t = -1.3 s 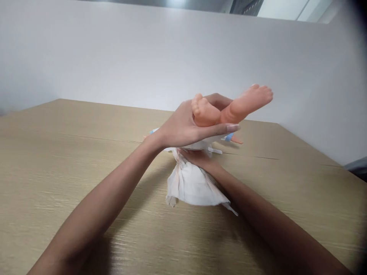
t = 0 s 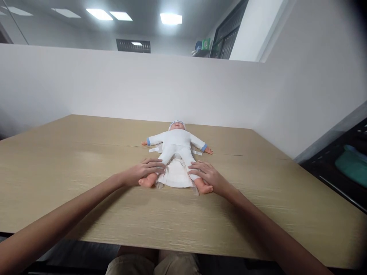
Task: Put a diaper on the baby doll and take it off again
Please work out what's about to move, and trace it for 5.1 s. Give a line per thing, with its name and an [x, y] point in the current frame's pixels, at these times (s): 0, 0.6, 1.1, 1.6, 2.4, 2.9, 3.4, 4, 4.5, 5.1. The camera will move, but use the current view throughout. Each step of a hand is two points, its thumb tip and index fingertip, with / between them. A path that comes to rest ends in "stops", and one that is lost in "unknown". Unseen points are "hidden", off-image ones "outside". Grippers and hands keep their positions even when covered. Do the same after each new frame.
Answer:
baby doll in white outfit: [177, 147] [177, 155] stops
white disposable diaper: [176, 170] [176, 170] [178, 158] [178, 148] [178, 161] [178, 166] [177, 166] [177, 166] stops
left hand: [153, 182]/[165, 173] [160, 181]/[168, 174] [169, 153]/[166, 156] unknown
right hand: [201, 176]/[189, 174] [190, 181]/[185, 170] [193, 157]/[190, 159] [185, 136]/[184, 140] [203, 160]/[205, 161] [201, 166]/[208, 170] [191, 149]/[195, 156] [189, 164]/[185, 151] [188, 157]/[184, 148] [165, 151]/[165, 151]

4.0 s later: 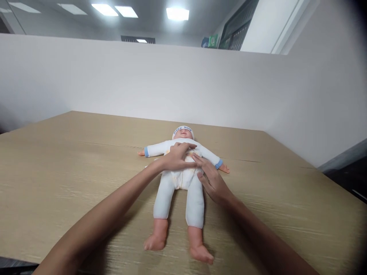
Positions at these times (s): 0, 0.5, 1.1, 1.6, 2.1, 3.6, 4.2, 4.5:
left hand: [200, 164]/[199, 148] [154, 165]/[151, 162] [151, 157]/[145, 164] [173, 145]/[171, 154] [172, 150]/[169, 152] [178, 182]/[175, 181] [177, 181]/[173, 182] [176, 179]/[169, 173]
right hand: [197, 173]/[192, 157] [196, 164]/[191, 153] [169, 155]/[169, 155] [172, 150]/[171, 141] [179, 152]/[174, 144] [189, 189]/[185, 186] [189, 191]/[187, 189] [191, 184]/[191, 182]

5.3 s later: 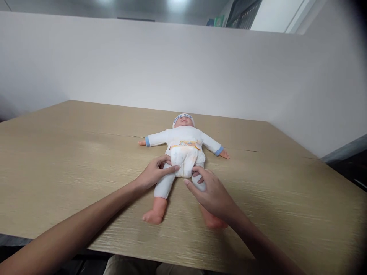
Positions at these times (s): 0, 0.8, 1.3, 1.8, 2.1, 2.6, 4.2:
baby doll in white outfit: [185, 150] [185, 150] [185, 150] [185, 150] [185, 150] [184, 150] outside
white disposable diaper: [185, 159] [184, 160] [184, 161] [184, 160] [185, 160] [185, 160] outside
left hand: [181, 167]/[178, 164] [182, 168]/[180, 168] [180, 163]/[179, 165] [181, 163]/[183, 162] [171, 163]/[172, 161] [165, 142]/[163, 133] outside
right hand: [188, 179]/[191, 174] [190, 171]/[193, 173] [192, 169]/[195, 171] [192, 167]/[191, 169] [202, 179]/[198, 169] [209, 146]/[212, 135] outside/[173, 274]

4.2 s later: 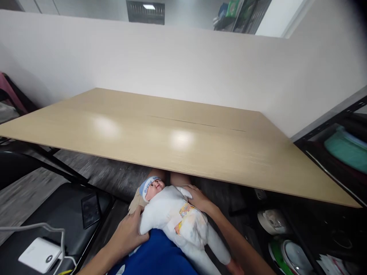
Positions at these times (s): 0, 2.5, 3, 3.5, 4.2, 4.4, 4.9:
baby doll in white outfit: [177, 218] [175, 209] [172, 216] [169, 213] [168, 215] [165, 215] [164, 215]
white disposable diaper: [188, 227] hidden [194, 166] stops
left hand: [142, 232]/[145, 215] [201, 227]/[204, 207] [197, 239]/[199, 222] [201, 224]/[196, 220] [198, 236]/[203, 224] [192, 231]/[199, 221] [148, 240]/[160, 235]

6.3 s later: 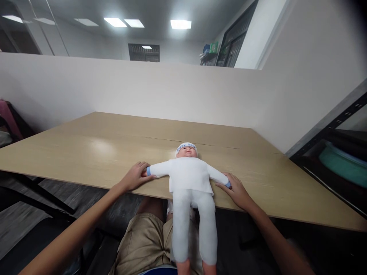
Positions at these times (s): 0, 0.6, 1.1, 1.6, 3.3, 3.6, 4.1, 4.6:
baby doll in white outfit: [191, 189] [189, 156] [189, 141] stops
white disposable diaper: [170, 208] [170, 208] hidden hidden [185, 233] [188, 243] [195, 230] [190, 223]
left hand: [155, 175]/[151, 170] [163, 147]/[159, 144] [165, 136]/[162, 133] [164, 138]/[162, 134] [185, 225]/[183, 230] [188, 239]/[186, 241] [194, 239]/[186, 236] [185, 223]/[180, 224]
right hand: [217, 181]/[219, 177] [208, 152]/[210, 150] [205, 141]/[206, 136] unknown

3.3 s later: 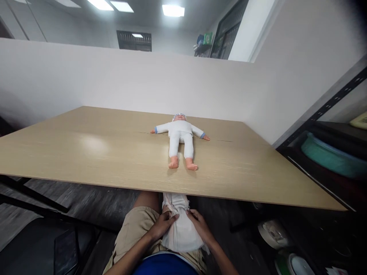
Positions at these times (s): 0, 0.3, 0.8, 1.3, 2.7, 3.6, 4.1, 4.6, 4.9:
baby doll in white outfit: [181, 133] [181, 133] [181, 133] [181, 133] [181, 133] [180, 125] [176, 124] [178, 125] [180, 129]
white disposable diaper: [180, 222] [183, 230] [189, 218] [184, 213] [182, 195] [182, 176] [181, 162] [179, 150] [179, 150]
left hand: [180, 214]/[178, 219] [182, 227]/[181, 229] [187, 226]/[180, 225] [180, 212]/[175, 214] [175, 159]/[194, 159] [193, 128]/[196, 121] [191, 118]/[193, 114] [191, 126]/[193, 120] [189, 135]/[192, 128]
right hand: [187, 211]/[185, 213] [188, 223]/[191, 227] [204, 216]/[210, 221] [195, 205]/[202, 196] [176, 182]/[178, 168] [173, 156]/[177, 148] unknown

